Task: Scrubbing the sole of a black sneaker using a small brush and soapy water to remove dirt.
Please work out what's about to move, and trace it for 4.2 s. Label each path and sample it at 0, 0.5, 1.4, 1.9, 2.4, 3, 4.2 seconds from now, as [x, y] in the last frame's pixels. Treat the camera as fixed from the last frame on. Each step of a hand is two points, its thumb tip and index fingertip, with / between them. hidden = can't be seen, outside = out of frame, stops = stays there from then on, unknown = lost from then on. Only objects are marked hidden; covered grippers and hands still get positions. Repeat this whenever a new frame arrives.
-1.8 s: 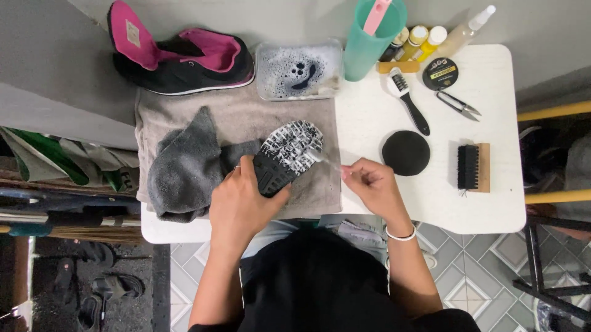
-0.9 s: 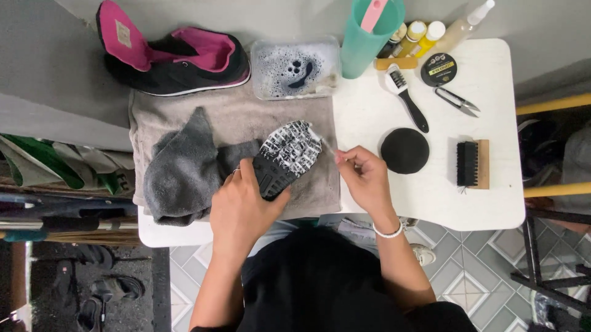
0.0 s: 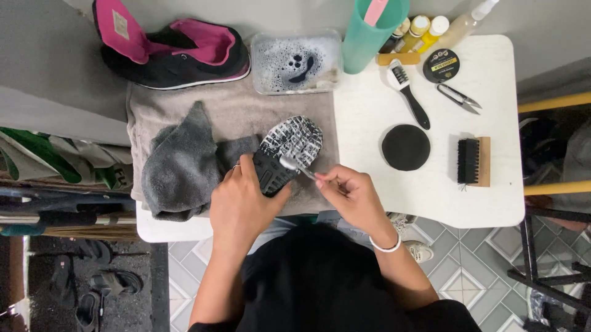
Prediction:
black sneaker with soapy sole: [280, 161] [279, 162] [279, 164] [279, 164] [280, 163] [280, 163] [285, 174]
small white toothbrush: [310, 174] [309, 171] [333, 151] [323, 153] [314, 156] [316, 148] [320, 146]
right hand: [318, 184]/[319, 185] [314, 182]/[316, 184] [340, 163]/[337, 164] [326, 163]/[324, 167] [316, 167]/[316, 169] [317, 157]/[317, 158] [330, 154]/[328, 156]

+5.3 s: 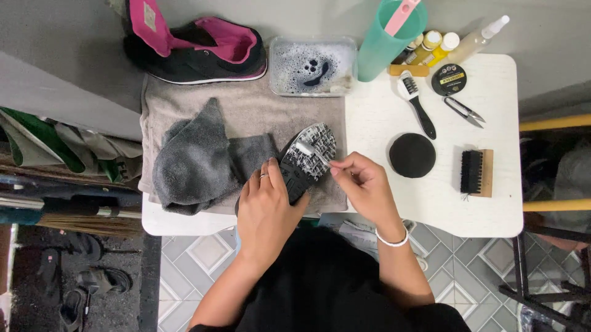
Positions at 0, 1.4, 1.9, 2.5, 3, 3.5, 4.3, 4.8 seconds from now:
black sneaker with soapy sole: [297, 172] [298, 167] [295, 166] [296, 165] [295, 163] [293, 164] [296, 164] [301, 154]
small white toothbrush: [326, 161] [374, 114] [358, 140] [345, 147] [331, 157] [335, 150] [332, 148] [342, 151]
left hand: [304, 197]/[271, 162] [303, 196]/[269, 163] [302, 193]/[265, 166] [302, 192]/[267, 164] [303, 191]/[266, 165] [303, 191]/[267, 165] [304, 192]/[265, 166] [305, 179]/[272, 156]
right hand: [334, 172]/[333, 171] [378, 132]/[374, 127] [366, 151]/[360, 145] [351, 156]/[346, 157] [338, 167]/[334, 168] [340, 160]/[336, 164] [335, 158]/[331, 161] [346, 160]/[344, 168]

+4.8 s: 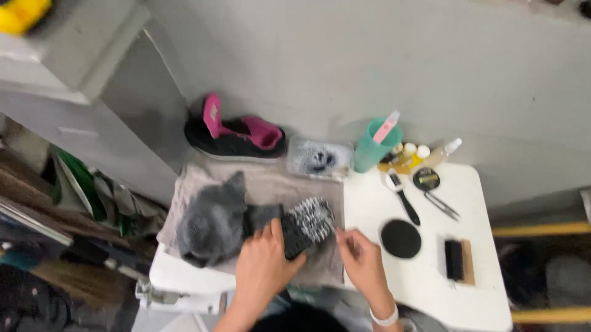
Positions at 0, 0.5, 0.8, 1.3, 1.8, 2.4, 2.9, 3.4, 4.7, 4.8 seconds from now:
small white toothbrush: [335, 230] [322, 248] [330, 234] [330, 235] [322, 244] [327, 240] [331, 237] [333, 238] [329, 247] [336, 235]
left hand: [304, 254]/[277, 232] [302, 261]/[272, 243] [303, 261]/[272, 238] [302, 262]/[271, 242] [302, 261]/[270, 238] [302, 263]/[271, 242] [301, 263]/[272, 244] [302, 265]/[270, 238] [302, 262]/[270, 235] [302, 262]/[272, 241]
right hand: [339, 237]/[337, 244] [328, 254]/[328, 261] [334, 247]/[332, 252] [333, 245]/[333, 254] [329, 251]/[333, 263] [332, 247]/[336, 259] [335, 249]/[333, 255] [337, 247]/[340, 256] [335, 253]/[339, 264] [340, 242]/[343, 254]

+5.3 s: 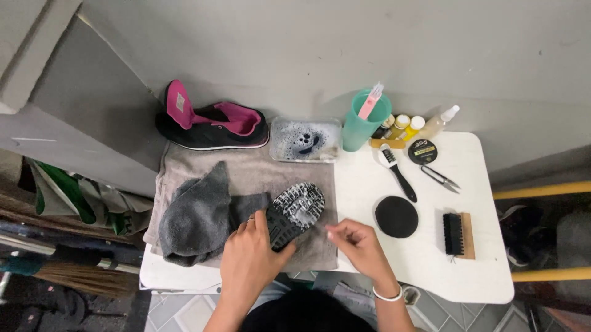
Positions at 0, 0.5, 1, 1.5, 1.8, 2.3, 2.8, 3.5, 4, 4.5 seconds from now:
small white toothbrush: [322, 226] [332, 216] [326, 224] [331, 220] [332, 221] [331, 221] [339, 216] [329, 213] [328, 210] [333, 205]
left hand: [295, 244]/[262, 222] [293, 242]/[261, 225] [293, 243]/[260, 217] [293, 241]/[261, 216] [293, 241]/[263, 221] [290, 240]/[260, 217] [288, 234]/[258, 212] [290, 236]/[259, 215] [290, 237]/[260, 217] [294, 241]/[259, 218]
right hand: [329, 234]/[331, 244] [337, 223]/[339, 235] [331, 229]/[333, 238] [334, 228]/[337, 238] [335, 228]/[334, 235] [334, 229]/[335, 239] [340, 222]/[339, 230] [334, 218]/[336, 229] [332, 217]/[333, 226] [337, 212]/[336, 211]

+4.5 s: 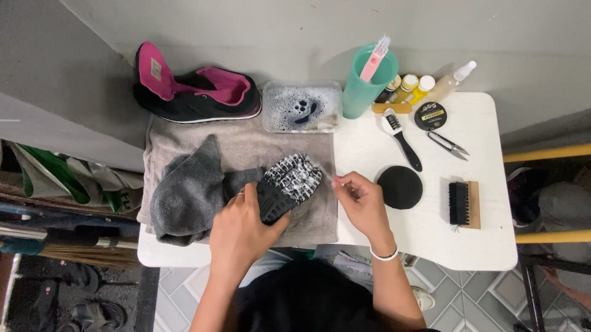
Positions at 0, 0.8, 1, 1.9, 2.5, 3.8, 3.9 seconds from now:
small white toothbrush: [331, 179] [326, 176] [324, 174] [306, 184] [297, 191] [311, 183] [320, 182]
right hand: [335, 187]/[334, 186] [324, 186]/[323, 188] [328, 180]/[325, 181] [309, 195]/[309, 196] [301, 201]/[300, 202] [321, 193]/[319, 194] [328, 191]/[326, 191]

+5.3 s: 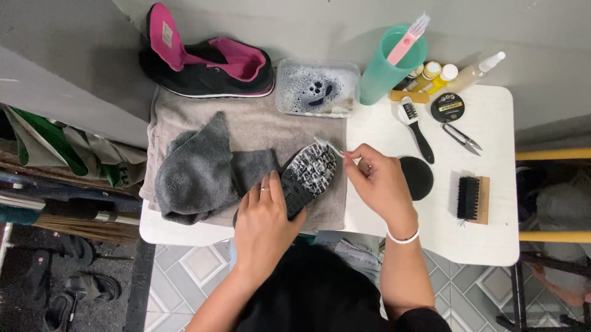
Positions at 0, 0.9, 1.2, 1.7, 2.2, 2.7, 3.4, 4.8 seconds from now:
small white toothbrush: [342, 153] [340, 164] [346, 163] [364, 137] [353, 150] [340, 178] [355, 177] [373, 157]
right hand: [349, 164]/[347, 165] [352, 175]/[349, 170] [352, 171]/[349, 169] [367, 147]/[365, 141] [360, 164]/[355, 158] [345, 188]/[341, 192] [361, 184]/[356, 186] [378, 168]/[374, 161]

